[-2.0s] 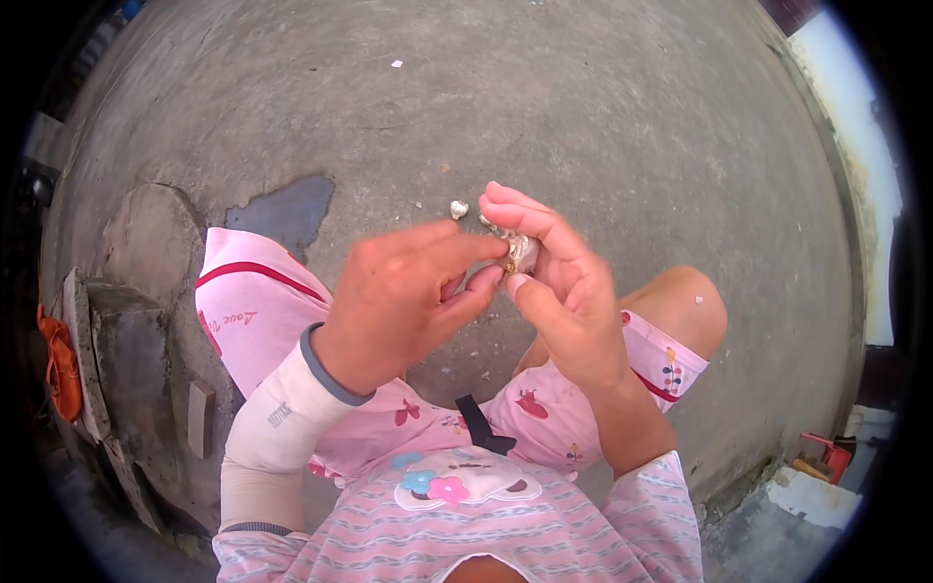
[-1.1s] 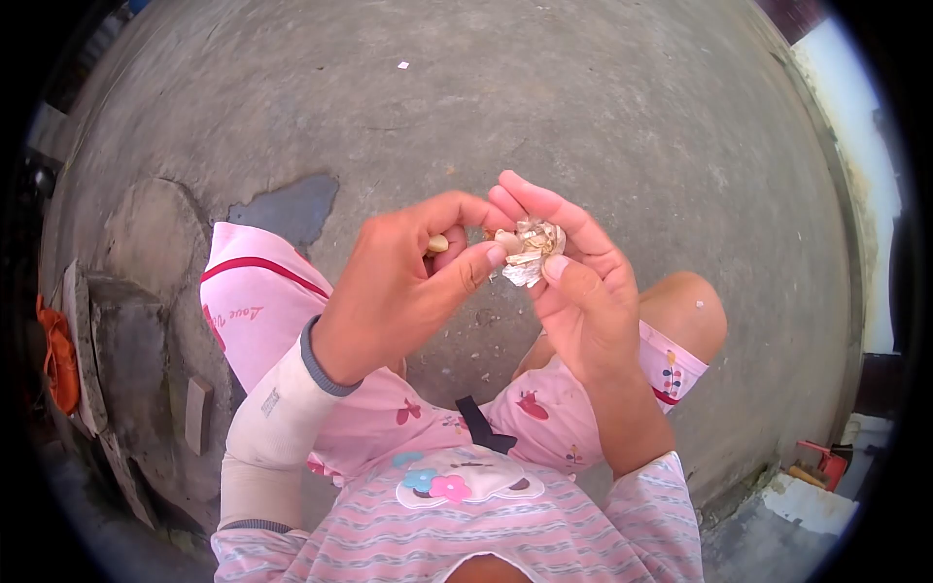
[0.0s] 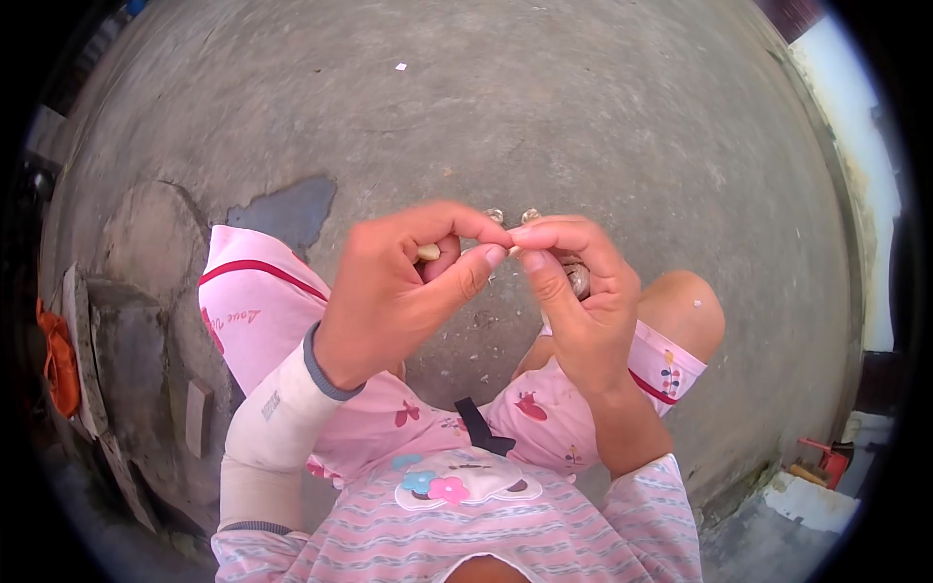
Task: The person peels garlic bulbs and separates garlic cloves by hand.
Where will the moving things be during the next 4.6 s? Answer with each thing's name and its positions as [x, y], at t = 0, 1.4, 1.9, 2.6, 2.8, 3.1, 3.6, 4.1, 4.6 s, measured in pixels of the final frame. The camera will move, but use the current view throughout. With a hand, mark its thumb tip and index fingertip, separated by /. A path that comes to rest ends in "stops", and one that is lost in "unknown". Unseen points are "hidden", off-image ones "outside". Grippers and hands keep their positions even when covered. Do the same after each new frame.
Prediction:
partly opened garlic bulb: [574, 278] [553, 309] [567, 287] [550, 346] [557, 329] [564, 287] [566, 285] [554, 325] [573, 288]
small garlic clove: [512, 248] [532, 233] [505, 263] [514, 281] [529, 258] [511, 266] [507, 276] [533, 250] [514, 253]
left hand: [495, 255]/[494, 242] [480, 239]/[474, 241] [482, 268]/[482, 257] [479, 254]/[477, 263] [480, 238]/[475, 253] [487, 268]/[488, 264] [479, 281]/[481, 283] [480, 279]/[481, 284] [489, 260]/[489, 241]
right hand: [528, 252]/[528, 241] [551, 235]/[534, 220] [514, 271]/[515, 257] [538, 277]/[517, 268] [559, 254]/[537, 248] [534, 265]/[517, 260] [514, 270]/[513, 258] [552, 251]/[518, 243] [523, 260]/[516, 243]

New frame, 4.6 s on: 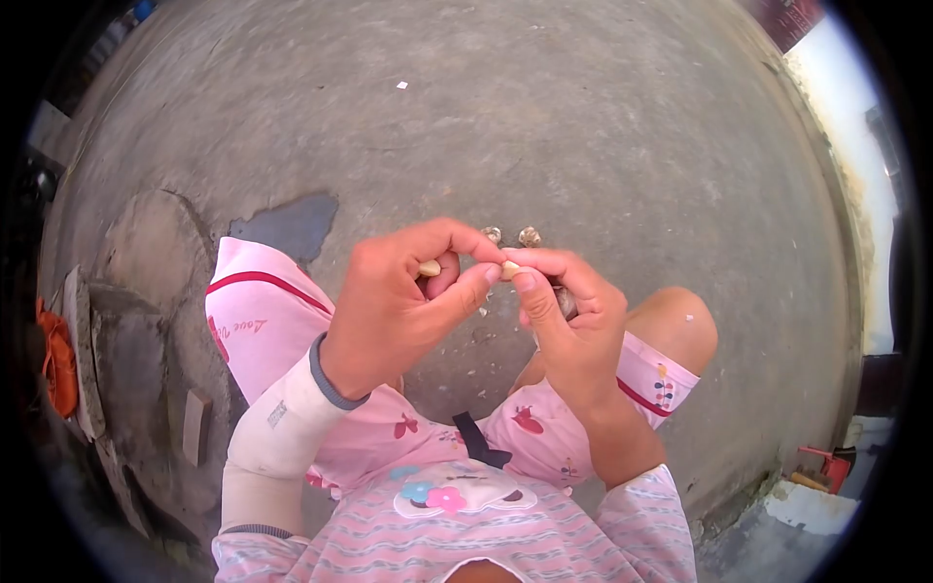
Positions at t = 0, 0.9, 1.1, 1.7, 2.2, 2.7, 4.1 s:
partly opened garlic bulb: [564, 302] [549, 316] [554, 312] [571, 302] [551, 306] [573, 301] [551, 315]
peeled garlic clove: [429, 268] [430, 272] [424, 269] [406, 249] [431, 272] [409, 250] [426, 254]
small garlic clove: [509, 270] [496, 276] [501, 271] [533, 264] [503, 268] [530, 264] [531, 256]
left hand: [485, 276]/[485, 258] [471, 277]/[476, 270] [473, 276]/[476, 272] [460, 243]/[454, 246] [477, 278]/[476, 263] [439, 259]/[443, 258] [474, 254]/[475, 248]
right hand: [517, 276]/[511, 260] [507, 281]/[508, 266] [510, 279]/[512, 263] [539, 265]/[527, 252] [511, 277]/[514, 259] [539, 269]/[533, 258] [555, 258]/[532, 237]

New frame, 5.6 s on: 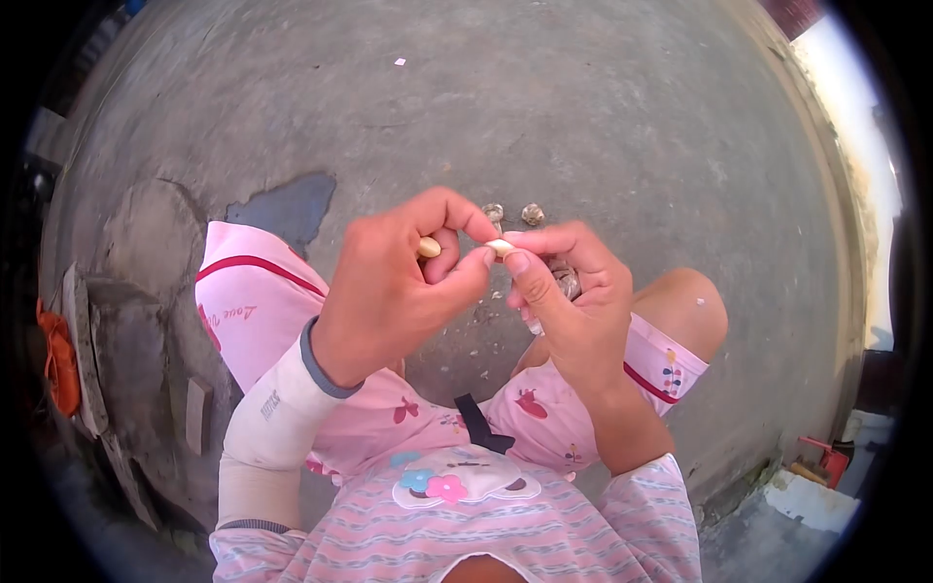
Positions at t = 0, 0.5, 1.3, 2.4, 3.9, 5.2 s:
left hand: [475, 256]/[477, 241] [471, 253]/[474, 244] [476, 253]/[478, 244] [476, 252]/[475, 242] [486, 258]/[480, 249] [461, 248]/[459, 250]
right hand: [518, 256]/[513, 243] [515, 259]/[516, 244] [517, 257]/[522, 241] [515, 256]/[515, 236] [528, 250]/[528, 231] [516, 257]/[520, 245]

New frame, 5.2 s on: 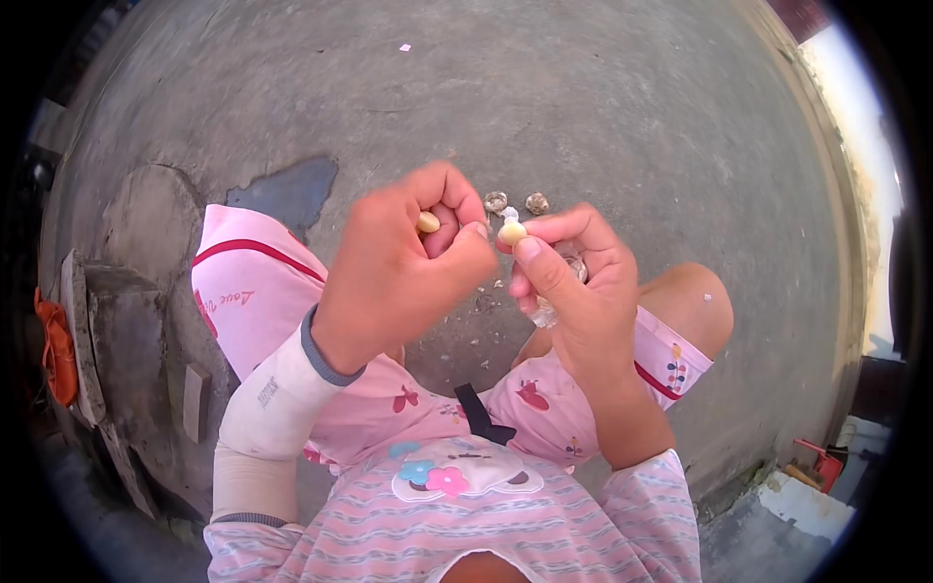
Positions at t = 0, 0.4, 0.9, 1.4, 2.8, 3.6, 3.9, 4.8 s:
partly opened garlic bulb: [570, 268] [558, 296] [564, 270] [569, 265] [575, 279] stops
left hand: [470, 233]/[468, 236] [491, 228]/[486, 222] [479, 241]/[470, 242] [493, 223]/[481, 214] [508, 246]/[501, 237] [492, 241]/[485, 227] [492, 232]/[492, 225] [490, 248]/[485, 243]
right hand: [527, 245]/[531, 233] [544, 229]/[536, 218] [518, 246]/[519, 242] [526, 242]/[529, 225] [532, 252]/[536, 237] [522, 246]/[518, 227] [523, 240]/[521, 221] [511, 258]/[520, 244]

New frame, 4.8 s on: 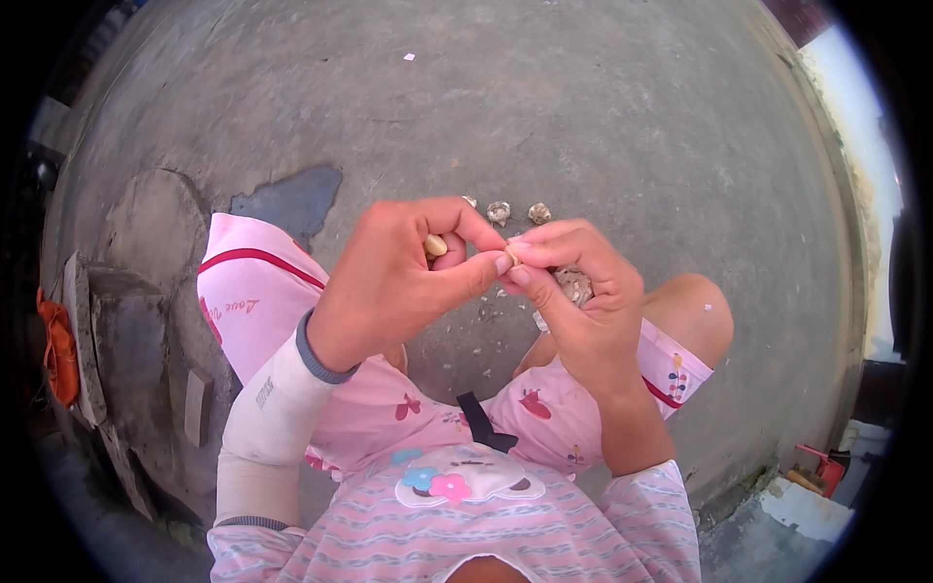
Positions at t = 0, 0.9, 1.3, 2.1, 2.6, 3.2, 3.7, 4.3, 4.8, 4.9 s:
partly opened garlic bulb: [573, 286] [573, 282] [572, 285] [580, 286] [577, 282] [561, 305] [580, 280] stops
peeled garlic clove: [434, 245] [417, 223] [431, 226] [434, 236] [431, 229] [434, 233] [437, 247] [442, 254] [438, 234] [441, 238]
small garlic clove: [512, 255] [522, 250] [525, 242] [516, 253] [517, 254] [527, 243] [521, 249] [512, 253] [511, 249] [517, 245]
left hand: [495, 260]/[489, 255] [466, 222]/[461, 230] [479, 233]/[483, 234] [492, 254]/[494, 250] [475, 242]/[463, 249] [497, 251]/[496, 233] [491, 257]/[495, 240] [482, 260]/[490, 244] [471, 247]/[474, 238] [470, 242]/[474, 227]
right hand: [515, 270]/[524, 256] [535, 256]/[532, 235] [544, 246]/[534, 227] [523, 264]/[527, 245] [532, 261]/[531, 242] [549, 247]/[537, 231] [532, 255]/[534, 238] [526, 257]/[526, 242] [523, 263]/[526, 246] [531, 258]/[532, 244]

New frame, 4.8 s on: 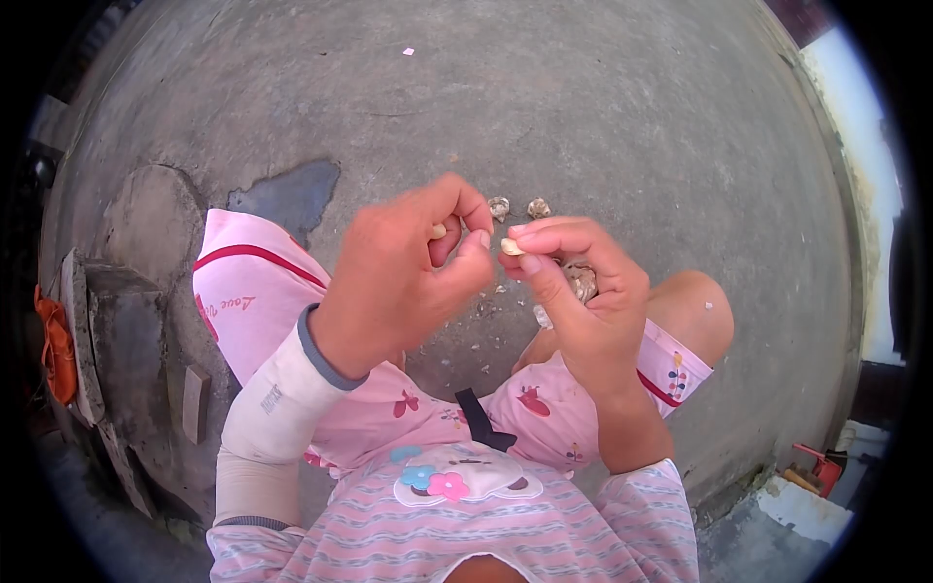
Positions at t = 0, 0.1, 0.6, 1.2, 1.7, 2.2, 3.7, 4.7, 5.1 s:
partly opened garlic bulb: [577, 281] [583, 281] [573, 288] [590, 290] [584, 259] [553, 255] [532, 250] [542, 259] [532, 248]
peeled garlic clove: [437, 230] [440, 235] [450, 250] [446, 258] [443, 264] hidden hidden hidden hidden
small garlic clove: [512, 246] [518, 241] [509, 246] [526, 244] [461, 248] hidden hidden hidden hidden
left hand: [472, 244]/[475, 234] [471, 238]/[474, 223] [485, 253]/[488, 245] [470, 191]/[484, 222] [485, 201]/[511, 224] [518, 288]/[540, 250] [510, 236]/[505, 250] [513, 241]/[527, 254] [496, 207]/[525, 253]
right hand: [524, 260]/[527, 243] [532, 256]/[534, 242] [531, 257]/[527, 249] [540, 260]/[543, 253] [610, 209]/[572, 196] [564, 247]/[530, 187] [511, 281]/[518, 218] [537, 272]/[528, 220] [558, 245]/[517, 201]

